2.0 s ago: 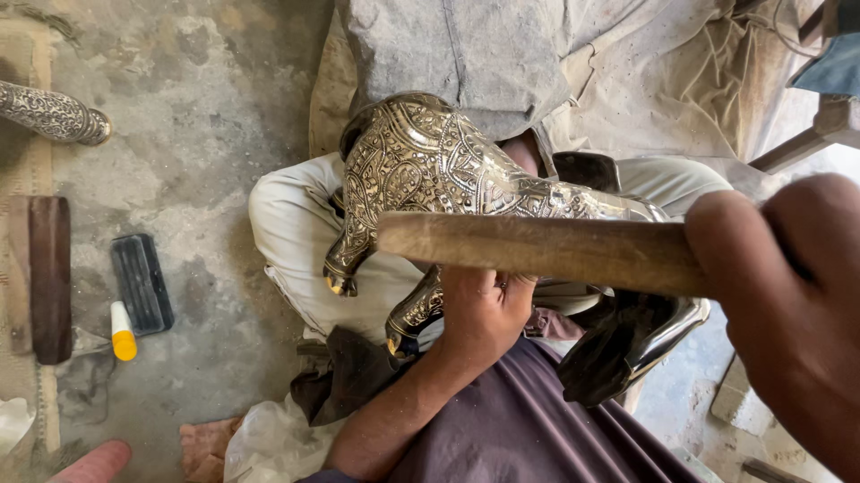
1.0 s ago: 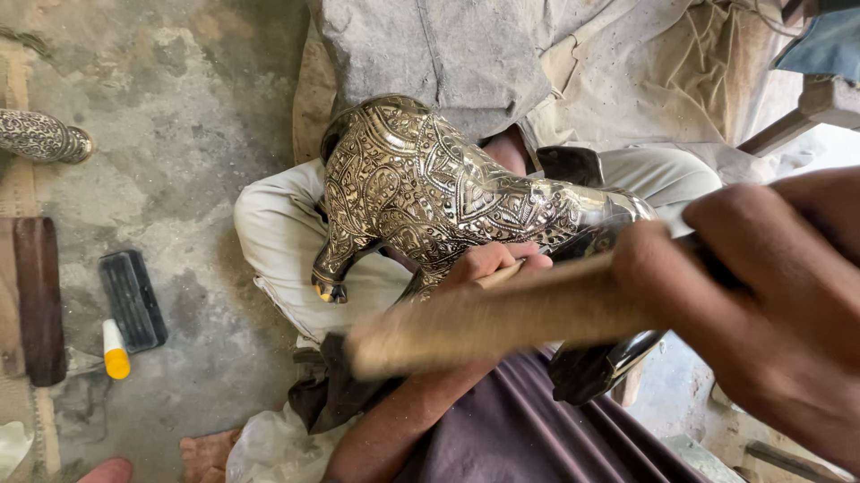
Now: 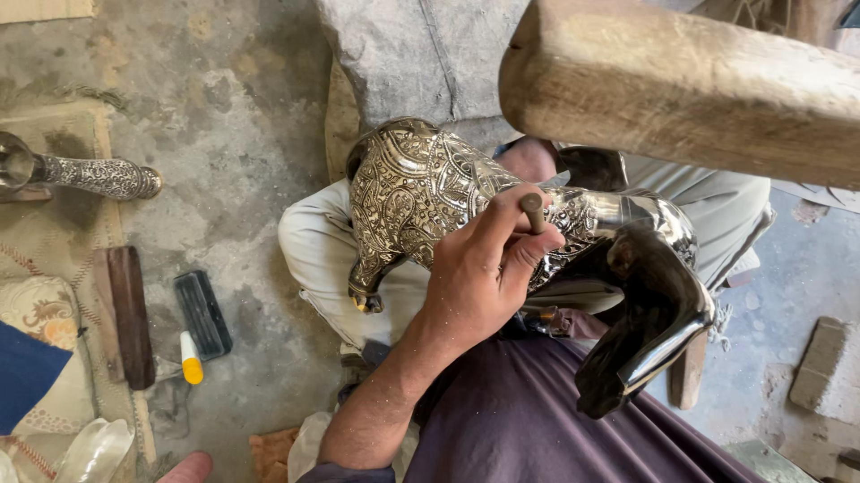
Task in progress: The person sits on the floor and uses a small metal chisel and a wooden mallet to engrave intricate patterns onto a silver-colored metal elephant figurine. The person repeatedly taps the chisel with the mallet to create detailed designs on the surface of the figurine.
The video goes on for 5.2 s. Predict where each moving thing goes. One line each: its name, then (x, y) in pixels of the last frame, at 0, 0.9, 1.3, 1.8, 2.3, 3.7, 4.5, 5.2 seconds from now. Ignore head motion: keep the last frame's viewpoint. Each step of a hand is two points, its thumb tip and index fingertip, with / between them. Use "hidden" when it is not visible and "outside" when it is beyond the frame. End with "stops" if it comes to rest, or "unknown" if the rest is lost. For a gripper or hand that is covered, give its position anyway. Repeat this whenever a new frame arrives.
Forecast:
wooden mallet: (712, 97) (584, 161) (594, 169) (630, 161) (685, 132) (704, 199) (678, 226) (786, 215)
small metal chisel: (535, 215) (508, 237) (518, 236) (531, 226) (528, 228) hidden hidden (594, 258)
left hand: (556, 243)/(541, 201) (539, 245)/(521, 232) (545, 245)/(529, 231) (555, 246)/(535, 223) (550, 249)/(535, 226) (537, 264)/(565, 236) (561, 264)/(594, 233) (564, 273)/(583, 249)
right hand: (717, 183)/(706, 135) (740, 161)/(718, 108) (767, 164)/(737, 107) (769, 174)/(758, 121) (767, 183)/(768, 137) (743, 224)/(749, 198) (718, 219)/(733, 209) (723, 221)/(739, 221)

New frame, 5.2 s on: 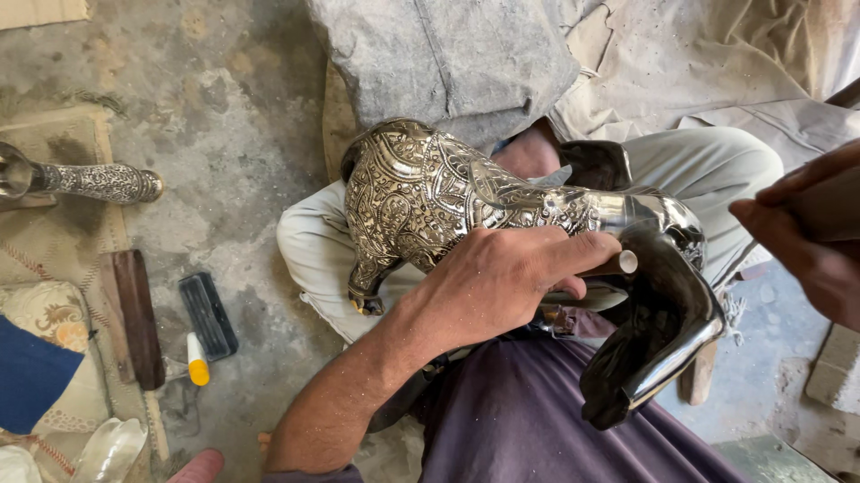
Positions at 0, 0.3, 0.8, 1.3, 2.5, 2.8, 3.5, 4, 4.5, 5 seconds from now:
wooden mallet: (833, 208) (727, 226) (687, 247) (845, 219) (657, 194) (660, 180) (641, 224) (659, 227) (657, 231) (647, 240)
small metal chisel: (607, 263) (587, 256) (550, 243) (511, 230) (559, 248) (558, 240) hidden hidden (570, 268) (569, 269)
left hand: (576, 277)/(595, 254) (566, 276)/(595, 257) (558, 272)/(587, 264) (534, 250)/(517, 213) (557, 259)/(571, 230) (548, 261)/(568, 213) (545, 269)/(573, 240) (549, 265)/(586, 239) (537, 273)/(581, 248) (546, 273)/(580, 255)
right hand: (759, 215)/(777, 215) (746, 215)/(765, 223) (749, 216)/(767, 207) (778, 230)/(808, 236) (783, 193)/(761, 155) (780, 198)/(763, 160) (746, 215)/(756, 195) (745, 217)/(749, 189) (758, 230)/(739, 191) (746, 244)/(738, 206)

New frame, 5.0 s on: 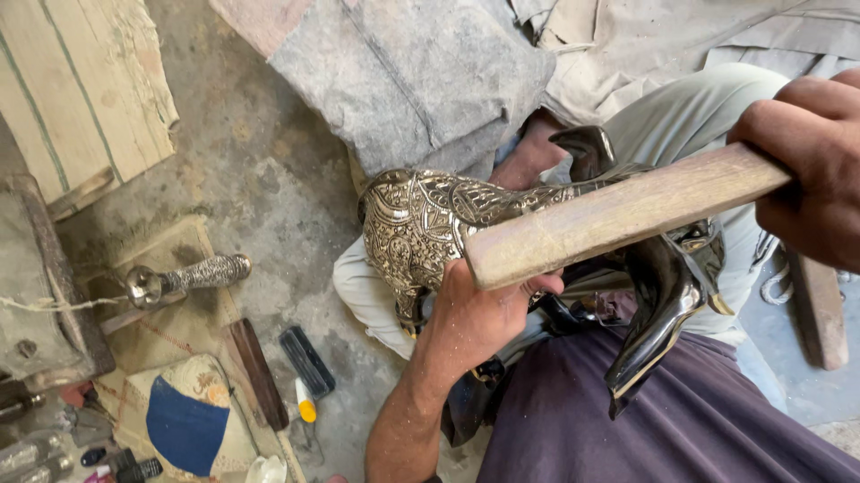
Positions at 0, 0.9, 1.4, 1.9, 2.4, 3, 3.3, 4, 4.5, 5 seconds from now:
wooden mallet: (645, 209) (757, 119) (757, 91) (859, 255) (640, 147) (511, 209) (547, 181) (774, 83) (626, 182) (667, 205)
small metal chisel: (550, 267) (551, 269) (423, 276) (561, 217) (547, 222) (488, 265) (499, 237) (569, 216) (549, 237) (524, 253)
left hand: (531, 275)/(552, 253) (523, 278)/(555, 257) (456, 273)/(434, 255) (564, 244)/(564, 195) (563, 239)/(549, 206) (517, 247)/(499, 232) (525, 240)/(511, 245) (544, 240)/(563, 206) (578, 248)/(551, 231) (576, 256)/(597, 211)
right hand: (758, 187)/(732, 150) (728, 172)/(732, 142) (732, 199)/(761, 178) (807, 239)/(823, 249) (780, 182)/(760, 124) (696, 166)/(622, 105) (707, 145)/(646, 106) (798, 195)/(804, 167) (792, 185)/(770, 119) (777, 218)/(781, 171)

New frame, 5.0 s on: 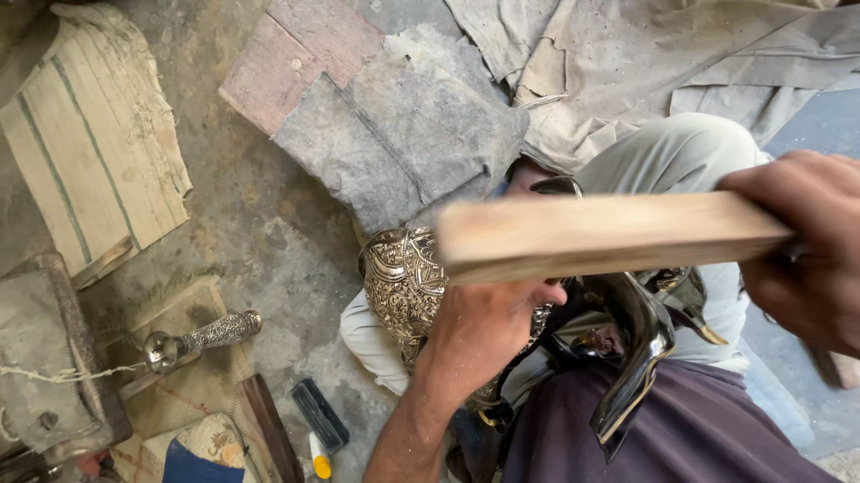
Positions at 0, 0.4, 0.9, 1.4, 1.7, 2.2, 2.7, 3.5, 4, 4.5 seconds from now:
wooden mallet: (625, 233) (666, 245) (612, 180) (336, 449) (378, 366) (492, 244) (429, 312) (343, 358) (714, 146) (759, 372)
small metal chisel: (494, 289) (478, 301) (459, 316) (476, 312) (498, 295) (539, 264) hidden hidden (430, 362) (312, 363)
left hand: (544, 287)/(559, 245) (543, 281)/(586, 257) (488, 304)/(471, 306) (507, 299)/(486, 294) (508, 298)/(492, 287) (542, 275)/(532, 242) (499, 301)/(453, 274) (514, 298)/(504, 288) (452, 347)/(439, 340) (327, 361)/(332, 358)
right hand: (724, 240)/(719, 198) (748, 257)/(759, 218) (710, 233)/(713, 170) (531, 325)/(472, 268) (551, 271)/(522, 229) (676, 184)/(632, 150) (648, 221)/(592, 178) (550, 252)/(513, 219) (752, 171)/(767, 147) (755, 287)/(769, 274)

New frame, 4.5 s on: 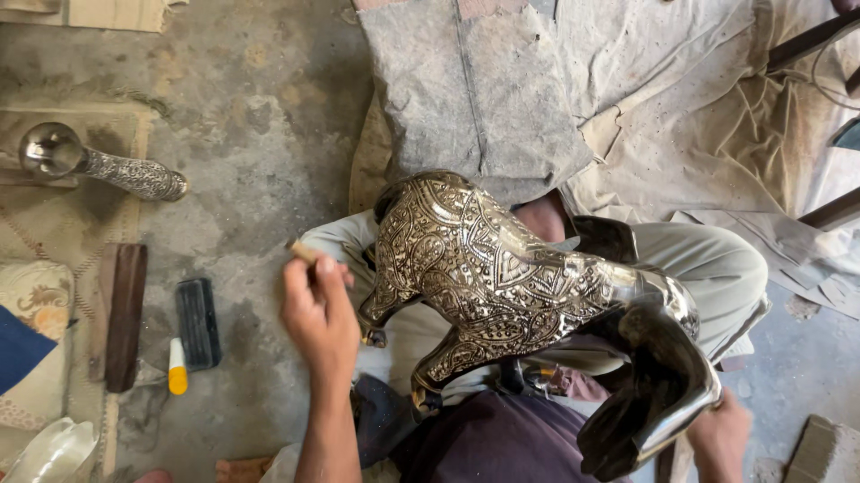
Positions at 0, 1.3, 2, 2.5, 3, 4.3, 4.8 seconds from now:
wooden mallet: (676, 460) hidden hidden (684, 418) stops
small metal chisel: (309, 255) (383, 130) (416, 97) (420, 91) (413, 112) (504, 122) (460, 122)
engraved metal elephant figurine: (531, 295) (542, 346) (524, 334) (537, 340) (506, 334) (559, 330) (554, 328)
left hand: (329, 261)/(331, 262) (385, 154)/(405, 152) (424, 118)/(432, 119) (432, 112)/(436, 121) (428, 121)/(433, 127) (509, 148)/(494, 136) (482, 146)/(474, 127)
right hand: (690, 392)/(702, 387) (643, 389)/(613, 348) (638, 86)/(574, 96) (569, 439)/(629, 382) outside/(534, 406) (555, 442)/(602, 359) (570, 455)/(624, 374)

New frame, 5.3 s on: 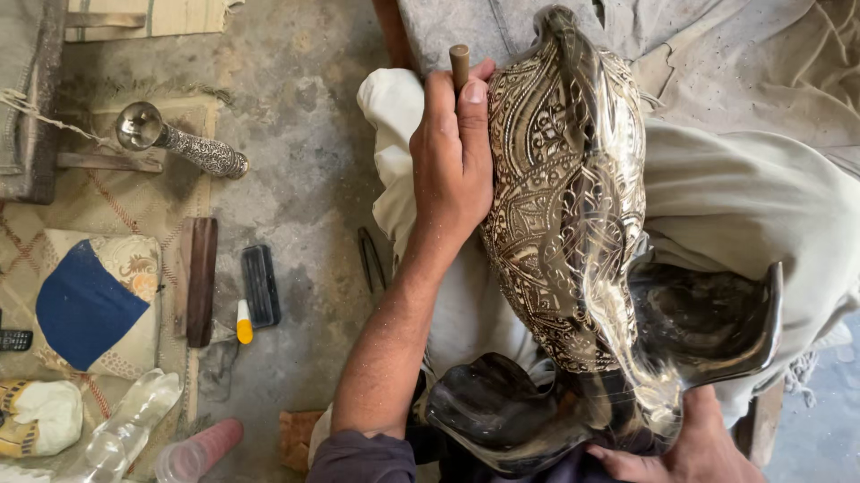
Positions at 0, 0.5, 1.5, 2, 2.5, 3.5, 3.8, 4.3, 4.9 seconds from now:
wooden mallet: (766, 427) (805, 398) outside (839, 75) (818, 168) (519, 197) (513, 195) outside outside
small metal chisel: (460, 71) (441, 94) (540, 279) (582, 283) (585, 270) (547, 272) (536, 283) (470, 265) (524, 272)
engraved metal elephant figurine: (578, 268) (572, 253) (589, 216) stops
left hand: (471, 90)/(476, 83) (456, 112)/(457, 91) (561, 317)/(547, 261) (593, 312)/(590, 263) (580, 299)/(571, 262) (556, 304)/(556, 289) (546, 307)/(549, 282) (493, 271)/(493, 265) (558, 283)/(526, 232)
right hand: (609, 440)/(655, 352) (740, 413)/(738, 351) outside outside outside (809, 135)/(733, 59) (792, 104)/(717, 70) outside (847, 300)/(843, 299)

